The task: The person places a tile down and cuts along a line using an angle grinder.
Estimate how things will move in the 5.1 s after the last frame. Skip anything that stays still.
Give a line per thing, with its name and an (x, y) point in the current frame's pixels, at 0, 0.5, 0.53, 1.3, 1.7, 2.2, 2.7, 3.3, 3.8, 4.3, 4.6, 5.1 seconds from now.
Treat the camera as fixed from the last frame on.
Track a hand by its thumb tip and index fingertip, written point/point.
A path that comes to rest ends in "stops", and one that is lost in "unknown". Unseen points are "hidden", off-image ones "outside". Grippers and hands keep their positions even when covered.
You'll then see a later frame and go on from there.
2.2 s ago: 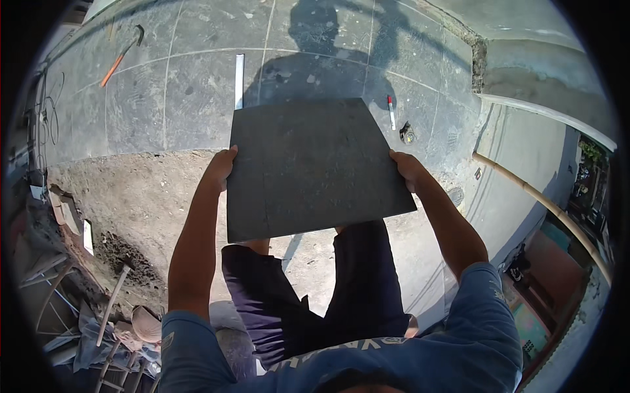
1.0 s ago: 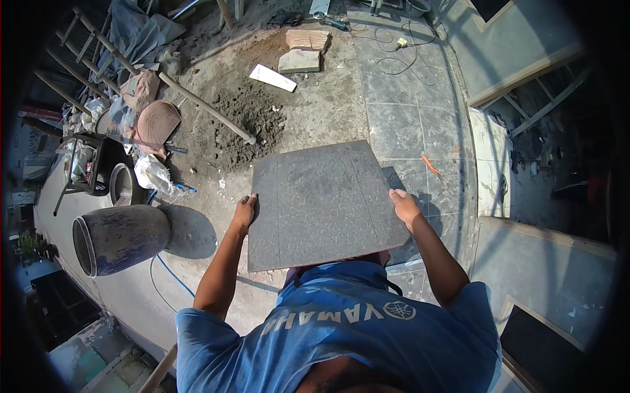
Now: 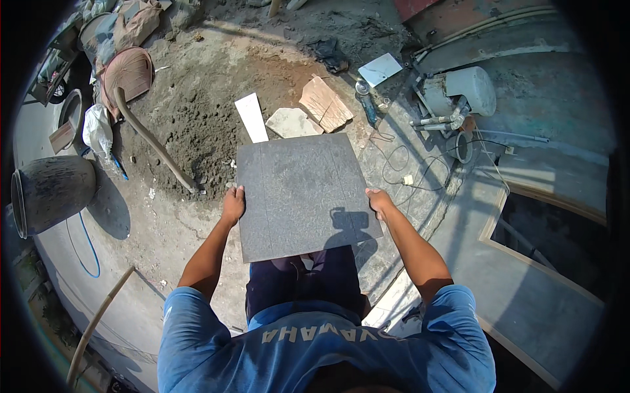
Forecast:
large dark gray square tile: (302, 194) (312, 130) (311, 128) (310, 119) (311, 118) (315, 112) stops
blue angle grinder: (367, 103) (367, 103) (367, 103) (367, 103) (367, 103) (369, 98) (362, 108) (347, 98) (358, 101) (353, 106) (315, 114) (313, 120)
left hand: (241, 185)/(241, 193) (275, 148)/(278, 153) (277, 147)/(279, 152) (283, 137)/(281, 145) (286, 131)/(281, 142) (272, 117)/(269, 123) (363, 109)/(362, 109) (342, 93)/(352, 87) (362, 94)/(357, 88) (339, 102)/(353, 98) (305, 114)/(321, 100) (309, 123)/(316, 107)
right hand: (363, 189)/(363, 194) (354, 112)/(354, 116) (352, 110)/(353, 114) (344, 102)/(345, 104) (352, 102)/(354, 103) (365, 113)/(377, 106) (364, 126)/(369, 118) (372, 214)/(365, 216) (368, 137)/(384, 120) (353, 134)/(348, 116) (331, 133)/(319, 120) (330, 139)/(319, 128)

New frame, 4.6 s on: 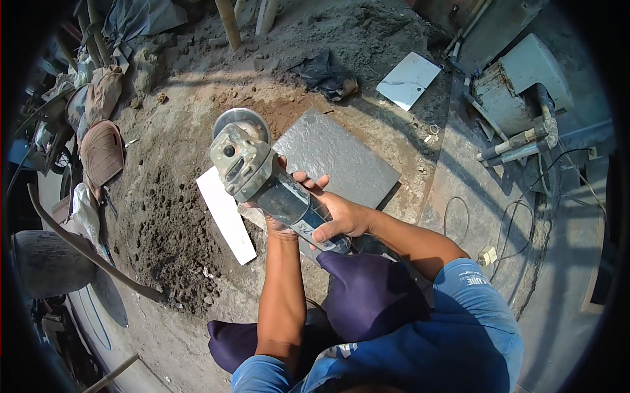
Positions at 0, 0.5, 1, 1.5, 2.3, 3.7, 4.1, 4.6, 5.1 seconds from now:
blue angle grinder: (278, 192) (288, 188) (307, 176) (302, 141) (299, 126) (300, 132) stops
left hand: (247, 200)/(282, 155) (266, 219)/(285, 174) (267, 195)/(306, 167) (301, 143)/(297, 146) (305, 133)/(300, 140) (303, 133)/(292, 138) (304, 132)/(286, 139) (304, 133)/(291, 136) (303, 134)/(290, 136)
right hand: (316, 241)/(292, 206) (323, 249)/(303, 220) (330, 239)/(316, 205) (312, 181)/(318, 158) (311, 160)/(314, 143) stops

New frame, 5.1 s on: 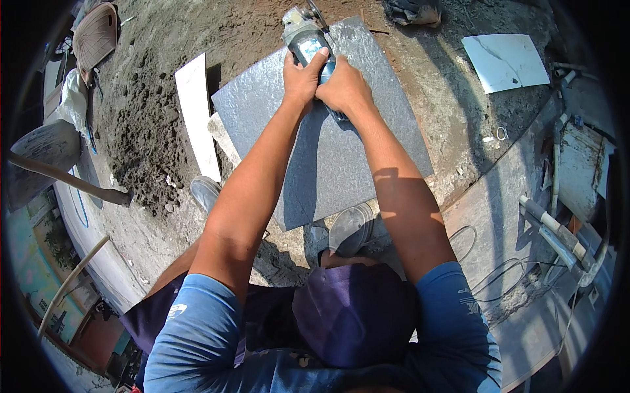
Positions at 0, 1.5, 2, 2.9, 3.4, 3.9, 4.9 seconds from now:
large dark gray square tile: (320, 118) (320, 118) (320, 118) (320, 118) (320, 118) (321, 124) (328, 132)
blue angle grinder: (310, 49) (307, 45) (305, 44) (311, 46) (294, 51) (394, 35) (334, 67)
left hand: (327, 50)/(309, 45) (331, 47)/(296, 45) (324, 47)/(301, 47) (330, 51)/(305, 49) (231, 73)/(230, 74) (290, 54)/(281, 47) (328, 62)/(307, 52)
right hand: (324, 88)/(341, 66) (317, 83)/(334, 61) (318, 81)/(332, 65) (319, 81)/(336, 64) (299, 93)/(321, 63) (381, 82)/(400, 57) (333, 112)/(357, 83)

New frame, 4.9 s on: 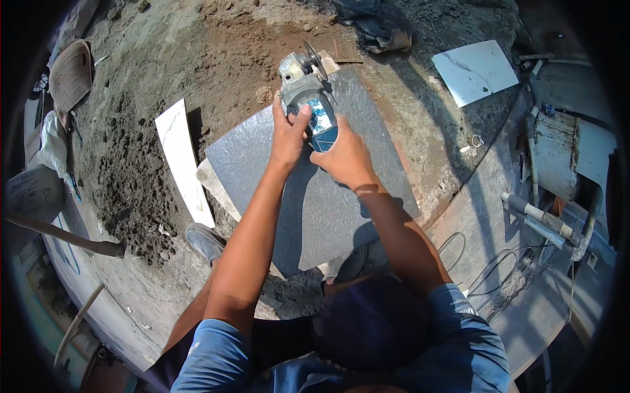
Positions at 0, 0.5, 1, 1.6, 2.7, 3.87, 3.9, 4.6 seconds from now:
blue angle grinder: (313, 108) (299, 106) (300, 103) stops

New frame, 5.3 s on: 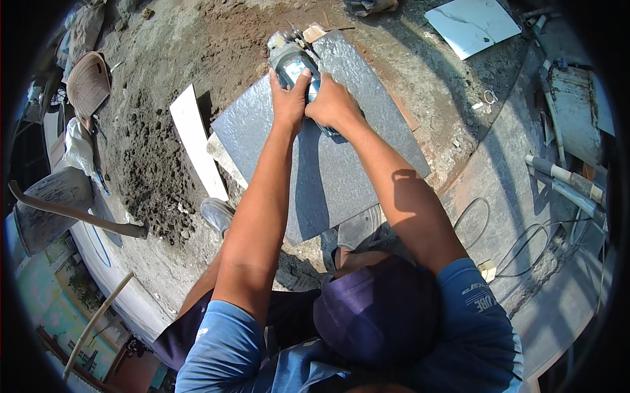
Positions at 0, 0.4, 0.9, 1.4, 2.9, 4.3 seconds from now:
blue angle grinder: (296, 70) (296, 72) (298, 73) (297, 72) (299, 73) (304, 80)
left hand: (307, 69)/(287, 64) (306, 72)/(286, 66) (312, 75)/(280, 69) (308, 73)/(283, 67) (312, 75)/(277, 71) (316, 81)/(284, 77)
right hand: (313, 109)/(326, 84) (315, 110)/(329, 83) (316, 111)/(330, 84) (314, 110)/(327, 88) (316, 113)/(330, 86) (320, 119)/(330, 98)

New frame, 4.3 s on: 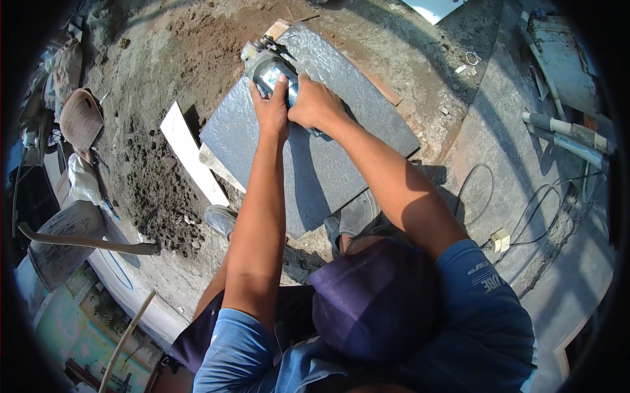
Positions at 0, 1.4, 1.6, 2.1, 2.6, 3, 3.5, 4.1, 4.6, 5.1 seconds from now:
blue angle grinder: (275, 77) (280, 75) (277, 77) (280, 78) (282, 81) (281, 81) (286, 84) (291, 89) stops
left hand: (285, 75)/(257, 78) (277, 110)/(282, 108) (267, 99)/(262, 99) (291, 86)/(264, 85) (294, 89)/(262, 87) (296, 91)/(264, 89) (299, 93)/(269, 91) (299, 97)/(271, 94) stops
right hand: (297, 111)/(305, 88) (293, 114)/(307, 84) (293, 116)/(307, 85) (297, 114)/(311, 82) (299, 115)/(311, 87) (299, 115)/(312, 89) (299, 115)/(314, 91) (301, 119)/(319, 95) stops

